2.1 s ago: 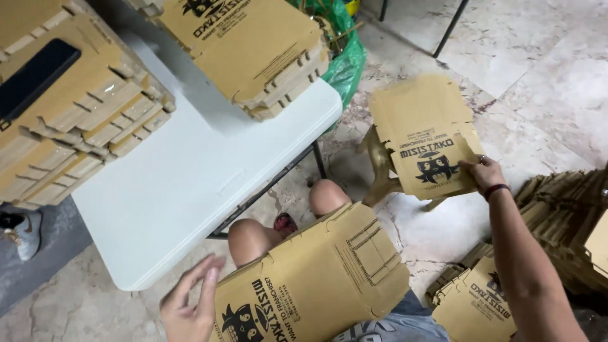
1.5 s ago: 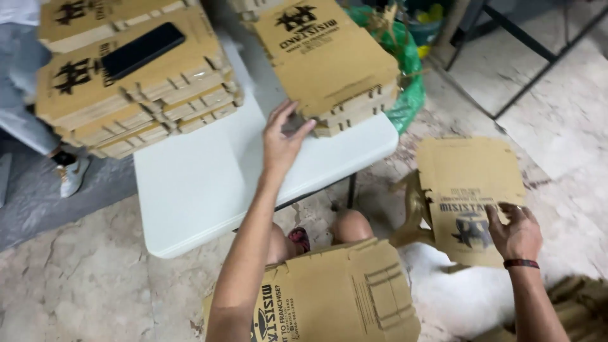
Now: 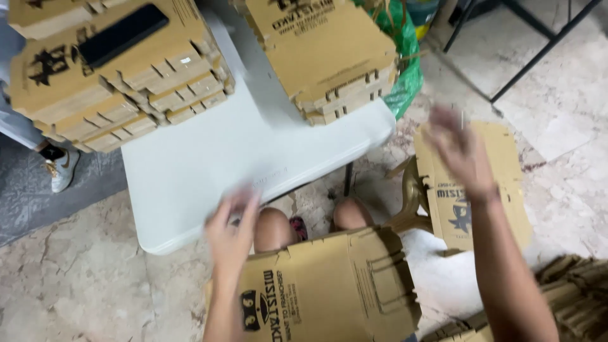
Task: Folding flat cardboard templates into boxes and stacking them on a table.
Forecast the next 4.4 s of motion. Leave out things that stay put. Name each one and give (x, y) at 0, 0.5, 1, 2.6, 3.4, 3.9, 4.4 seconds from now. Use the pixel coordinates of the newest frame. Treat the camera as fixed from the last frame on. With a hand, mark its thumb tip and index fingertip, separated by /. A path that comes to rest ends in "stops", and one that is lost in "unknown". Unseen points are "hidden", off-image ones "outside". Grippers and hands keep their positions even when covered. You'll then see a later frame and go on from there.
bundle of foil-backed cardboard templates: (318, 290) (317, 300) (319, 301) (298, 216) (359, 143) (390, 165) (367, 256)
left hand: (256, 198)/(246, 181) (248, 288)/(246, 281) (247, 300)/(247, 285) (207, 231)/(187, 208) (254, 218)/(257, 191) (300, 238)/(298, 205) (279, 254)/(259, 230)
right hand: (424, 133)/(438, 104) (376, 275)/(369, 268) (391, 309)/(387, 292) (394, 240)/(380, 220) outside/(502, 43) (509, 217)/(481, 164) (468, 251)/(457, 246)

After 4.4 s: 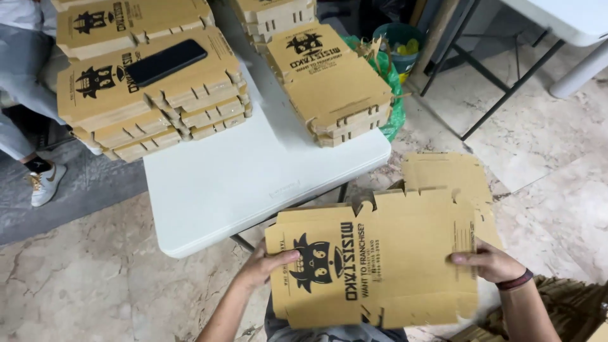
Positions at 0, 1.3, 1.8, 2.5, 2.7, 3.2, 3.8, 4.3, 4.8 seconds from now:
bundle of foil-backed cardboard templates: (372, 261) (345, 305) (343, 303) (352, 327) (351, 333) (350, 332) (344, 330) (350, 325) (351, 324)
left hand: (297, 257)/(273, 239) (284, 312)/(279, 296) (282, 309)/(273, 296) (280, 326)/(280, 326) (273, 333)/(276, 325) (280, 327)/(277, 328) (274, 321)/(271, 327) (273, 313)/(275, 323) (271, 317)/(275, 323)
right hand: (455, 261)/(445, 258) (404, 309)/(393, 289) (405, 306)/(397, 286) (412, 308)/(406, 271) (412, 307)/(402, 282) (398, 293)/(399, 291) (390, 287)/(396, 289) (402, 267)/(404, 265) (419, 209)/(414, 202)

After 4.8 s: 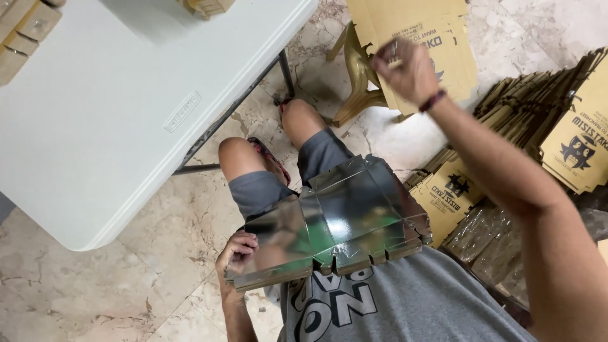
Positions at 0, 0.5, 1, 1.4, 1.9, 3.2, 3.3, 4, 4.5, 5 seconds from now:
bundle of foil-backed cardboard templates: (328, 224) (314, 214) (309, 191) (229, 29) outside outside outside outside outside outside
left hand: (243, 257)/(252, 254) (249, 247)/(235, 233) (242, 234)/(232, 228) outside outside outside outside (182, 17)/(154, 14) (189, 7)/(179, 27) (189, 1)/(173, 21)
right hand: (377, 61)/(369, 53) (393, 199)/(380, 173) (399, 168)/(391, 157) (367, 100)/(373, 116) outside outside outside outside outside outside

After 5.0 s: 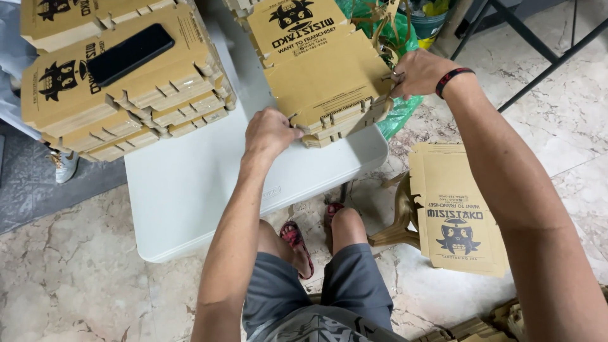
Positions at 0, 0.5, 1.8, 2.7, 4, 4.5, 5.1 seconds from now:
left hand: (304, 134)/(291, 142) (297, 133)/(290, 144) (300, 141)/(292, 143) (282, 82)/(282, 79) (276, 152)/(278, 141) (269, 177)/(271, 167) (281, 176)/(284, 166)
right hand: (397, 97)/(399, 80) (389, 97)/(411, 94) (395, 104)/(398, 97) (376, 39)/(379, 56) outside outside outside

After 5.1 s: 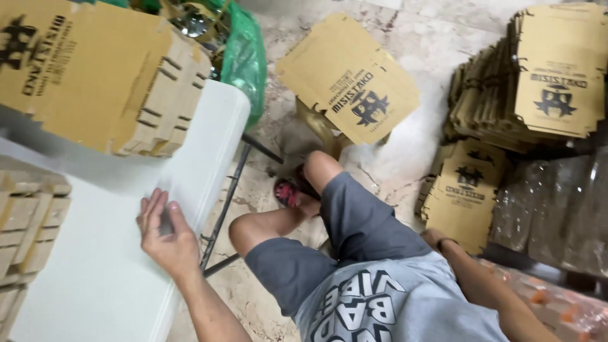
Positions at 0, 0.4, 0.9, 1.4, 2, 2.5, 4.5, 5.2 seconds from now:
bundle of printed cardboard templates: hidden hidden (347, 73) (345, 72) (346, 73) (352, 71) (305, 239) (280, 275)
left hand: (176, 203)/(168, 193) (300, 177)/(293, 161) (366, 116)/(339, 115) (370, 107)/(343, 113) (373, 104)/(344, 110) (367, 98)/(338, 107) (256, 333)/(230, 306) (246, 328)/(222, 311)
right hand: (413, 235)/(419, 238) (419, 98)/(424, 97) (384, 91)/(400, 85) (385, 90)/(402, 83) (394, 86)/(404, 77) (393, 79)/(401, 78) (351, 172)/(350, 159) (346, 220)/(327, 199)

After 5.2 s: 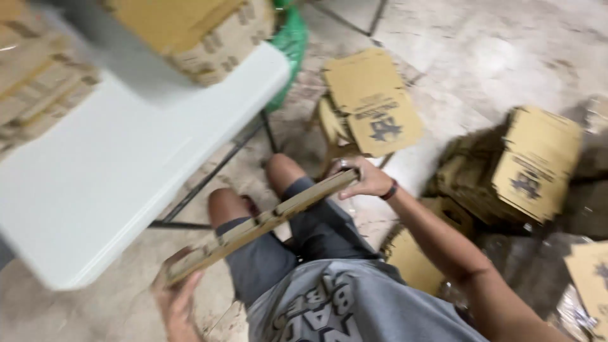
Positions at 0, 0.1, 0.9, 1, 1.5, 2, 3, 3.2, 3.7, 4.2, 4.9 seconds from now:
bundle of printed cardboard templates: (261, 226) (270, 226) (263, 202) (262, 213) (275, 238) (268, 245) (282, 263) (282, 261) (282, 251) (277, 256) (274, 252)
left hand: (207, 267)/(190, 244) (211, 266)/(187, 235) (241, 252)/(229, 253) (235, 251)/(231, 262) (219, 268)/(218, 264) (207, 290)/(202, 282) (234, 215)/(246, 231) (220, 217)/(238, 243) (199, 233)/(220, 261) (188, 247)/(212, 272) (192, 250)/(213, 273)
right hand: (341, 196)/(330, 176) (341, 199)/(329, 179) (310, 197)/(332, 200) (301, 199)/(328, 200) (245, 178)/(253, 173) (250, 188)/(277, 181) (241, 250)/(267, 222) (235, 253)/(258, 227) (313, 239)/(301, 238) (298, 237)/(307, 240) (300, 240)/(281, 227)

